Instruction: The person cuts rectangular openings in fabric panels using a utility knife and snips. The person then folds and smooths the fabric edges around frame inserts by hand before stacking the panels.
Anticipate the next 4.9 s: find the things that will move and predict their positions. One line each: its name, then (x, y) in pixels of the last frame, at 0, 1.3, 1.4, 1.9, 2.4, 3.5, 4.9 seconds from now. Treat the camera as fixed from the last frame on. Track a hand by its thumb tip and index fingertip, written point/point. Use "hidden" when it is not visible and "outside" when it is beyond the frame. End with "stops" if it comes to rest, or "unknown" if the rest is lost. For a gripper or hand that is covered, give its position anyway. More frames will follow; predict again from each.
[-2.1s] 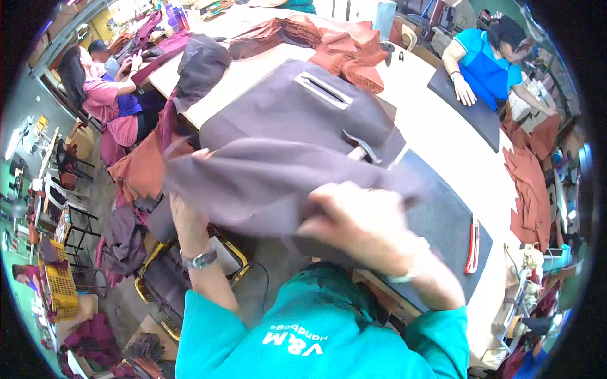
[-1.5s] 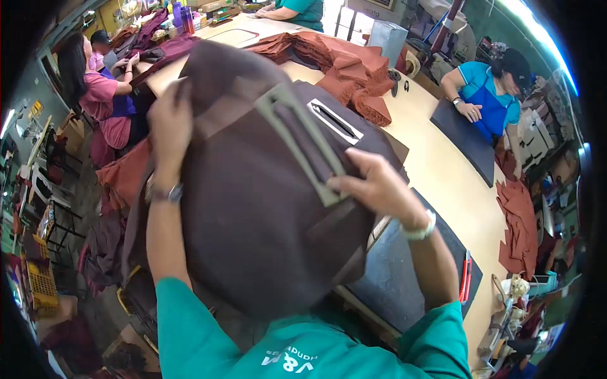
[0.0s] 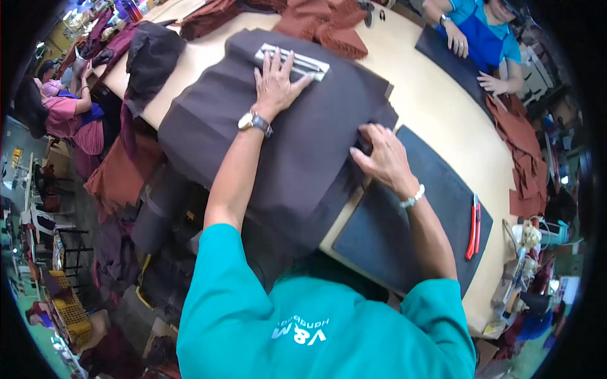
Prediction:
dark brown fabric panel with rectangular frame: (270, 137) (314, 139) stops
dark brown fabric panel with rectangular frame: hidden hidden hidden (469, 373) (396, 367) (405, 372) outside
hammer with wooden handle: hidden (356, 186) (329, 171) (343, 161) stops
left hand: (311, 78)/(291, 52) (332, 219)/(329, 195) (330, 225)/(325, 198) (385, 236)/(390, 227) (397, 231)/(401, 215) (397, 231)/(401, 215) (415, 366)/(419, 363)
right hand: (356, 150)/(364, 131) (398, 152)/(402, 115) (368, 143)/(369, 106) (494, 249)/(513, 244) outside outside outside

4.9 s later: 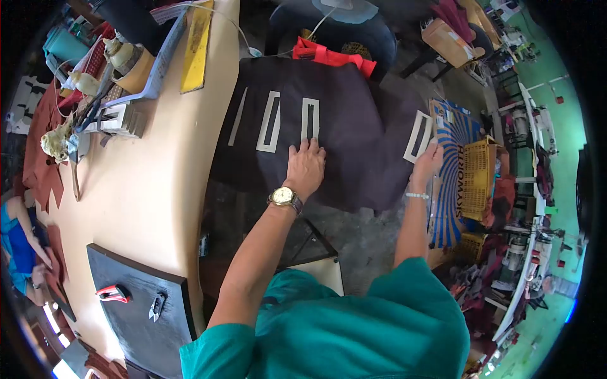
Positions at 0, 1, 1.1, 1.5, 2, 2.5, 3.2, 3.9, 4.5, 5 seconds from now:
dark brown fabric panel with rectangular frame: (379, 147) (171, 269) (157, 290) (135, 347) outside outside outside outside stops
black thread snips: (157, 306) (157, 306) (157, 306) (157, 306) (157, 306) (157, 306) (157, 306) (157, 306) (156, 313) outside
left hand: (325, 163)/(321, 149) (200, 280)/(203, 267) (177, 292)/(192, 269) (143, 339)/(143, 331) (123, 377)/(115, 364) outside outside (117, 367)/(101, 368) (177, 363)/(153, 360) (180, 351)/(159, 345)
right hand: (434, 139)/(426, 145) (209, 210)/(214, 173) (191, 228)/(201, 192) (153, 249)/(158, 203) (123, 372)/(123, 365) outside outside (162, 350)/(141, 341) (158, 317)/(148, 309) outside/(164, 377)

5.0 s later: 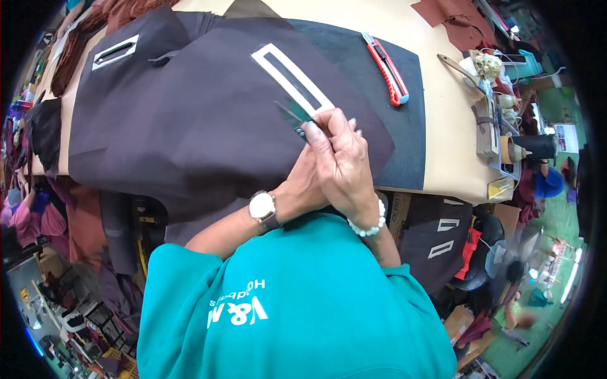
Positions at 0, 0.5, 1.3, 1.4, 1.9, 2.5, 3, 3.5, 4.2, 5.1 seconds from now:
dark brown fabric panel with rectangular frame: (237, 128) (225, 122) (218, 128) (213, 126) (213, 126) (213, 126) (213, 126) (213, 126) (212, 148) (223, 141)
black thread snips: (296, 119) (382, 141) (382, 141) (382, 141) (382, 141) (382, 141) (382, 141) (382, 141) (390, 131) (391, 133)
red utility knife: (386, 70) (384, 65) (302, 79) (302, 80) (296, 80) (285, 56) (308, 86) (363, 101) (387, 70) (387, 70)
left hand: (359, 172)/(357, 136) (312, 115)/(302, 78) (298, 108)/(251, 48) (297, 107)/(251, 48) (295, 106)/(249, 47) (298, 108)/(249, 48) (297, 109)/(249, 47) (287, 87)/(231, 38) (190, 63)/(185, 70) (226, 73)/(232, 74)
right hand: (315, 131)/(313, 128) (394, 83)/(410, 72) (311, 96)/(303, 64) (310, 97)/(300, 65) (305, 95)/(295, 63) (288, 63)/(280, 52) (323, 99)/(301, 78) (367, 110)/(367, 98) (390, 130)/(397, 121) (395, 130)/(399, 131)

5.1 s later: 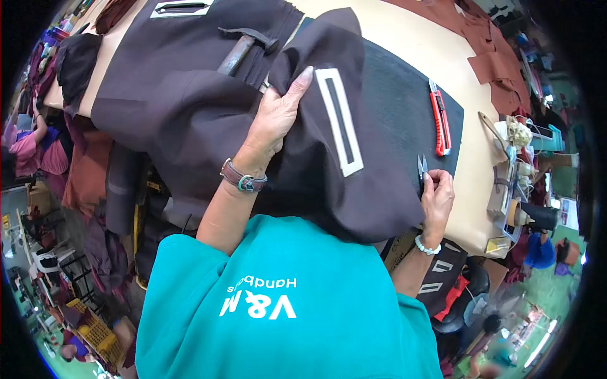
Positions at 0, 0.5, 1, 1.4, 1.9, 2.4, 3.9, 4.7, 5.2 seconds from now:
dark brown fabric panel with rectangular frame: (280, 137) (285, 145) (287, 143) (287, 148) (288, 150) (284, 147) (297, 134) stops
black thread snips: (423, 173) (382, 157) (366, 137) (370, 141) (369, 145) hidden (382, 141) (394, 145) (396, 143)
left hand: (311, 76)/(311, 77) (337, 100)/(333, 94) (343, 105)/(336, 95) (349, 114)/(344, 90) (348, 117)/(347, 96) (350, 98)/(348, 92) (375, 106)/(372, 108) (381, 110)/(380, 111) (382, 111)/(382, 108)
right hand: (430, 174)/(432, 175) (383, 134)/(366, 121) (374, 126)/(370, 128) (375, 127)/(373, 131) (376, 131)/(373, 132) (375, 128)/(380, 129) (393, 139)/(384, 140) (401, 136)/(398, 137) (401, 135)/(400, 137)

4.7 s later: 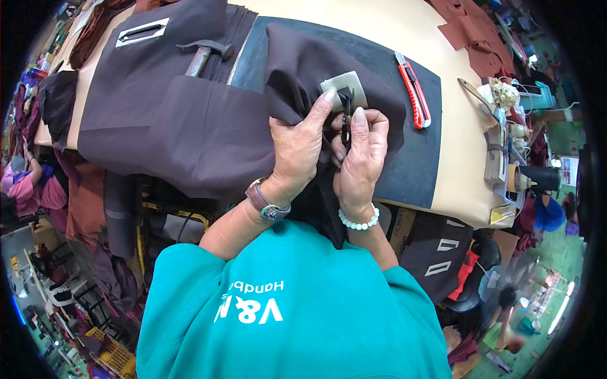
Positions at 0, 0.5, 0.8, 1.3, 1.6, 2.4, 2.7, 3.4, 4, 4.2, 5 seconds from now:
dark brown fabric panel with rectangular frame: (261, 133) (260, 133) (259, 126) (261, 122) (277, 119) (275, 117) (216, 90) (255, 82) (259, 96) (263, 101) (252, 101)
black thread snips: (347, 121) (350, 120) (355, 135) (355, 125) (360, 90) (362, 122) (367, 131) (377, 151) (372, 150) (372, 145) (369, 135)
left hand: (330, 89)/(329, 90) (332, 90)/(332, 87) (329, 85)/(328, 76) (342, 98)/(340, 79) (334, 101)/(332, 77) (270, 69)/outside outside (354, 79)/(357, 77) (355, 99)/(360, 93) (355, 104)/(361, 98) (356, 102)/(359, 101)
right hand: (359, 112)/(359, 114) (360, 111)/(362, 114) (367, 123)/(371, 118) (368, 112)/(363, 98) (355, 95)/(362, 83) (351, 127)/(356, 118) (416, 117)/(414, 93) (393, 130)/(375, 110) (393, 126)/(383, 122) (385, 125)/(378, 122) (374, 121)/(379, 117)

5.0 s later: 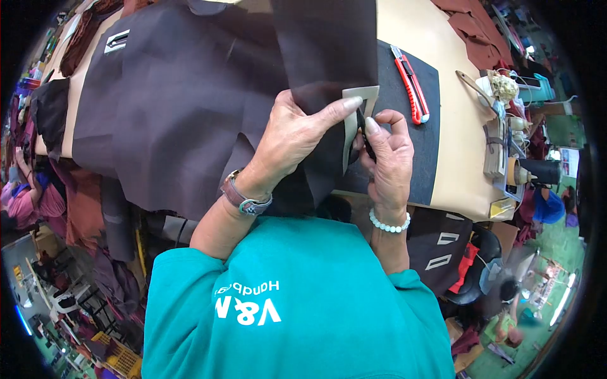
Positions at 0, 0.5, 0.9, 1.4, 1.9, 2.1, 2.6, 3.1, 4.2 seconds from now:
dark brown fabric panel with rectangular frame: (242, 104) (242, 91) (244, 97) (256, 97) (252, 82) (233, 83) (217, 104) (211, 110) (253, 122)
black thread snips: (365, 135) (359, 132) (366, 131) (371, 129) (416, 155) stops
left hand: (351, 101)/(354, 100) (350, 93)/(350, 92) (358, 106)/(359, 102) (358, 102)/(353, 88) (350, 80)/(351, 66) (349, 81)/(355, 67) (330, 92)/(339, 82) (310, 58)/(317, 45) (300, 129)/(307, 120)
right hand: (371, 120)/(375, 115) (373, 129)/(370, 128) (380, 123)/(381, 123) (382, 126)/(383, 126) (404, 129)/(416, 111) (371, 108)/(374, 88) (346, 76)/(351, 77) (332, 121)/(347, 85) (360, 140)/(347, 123)

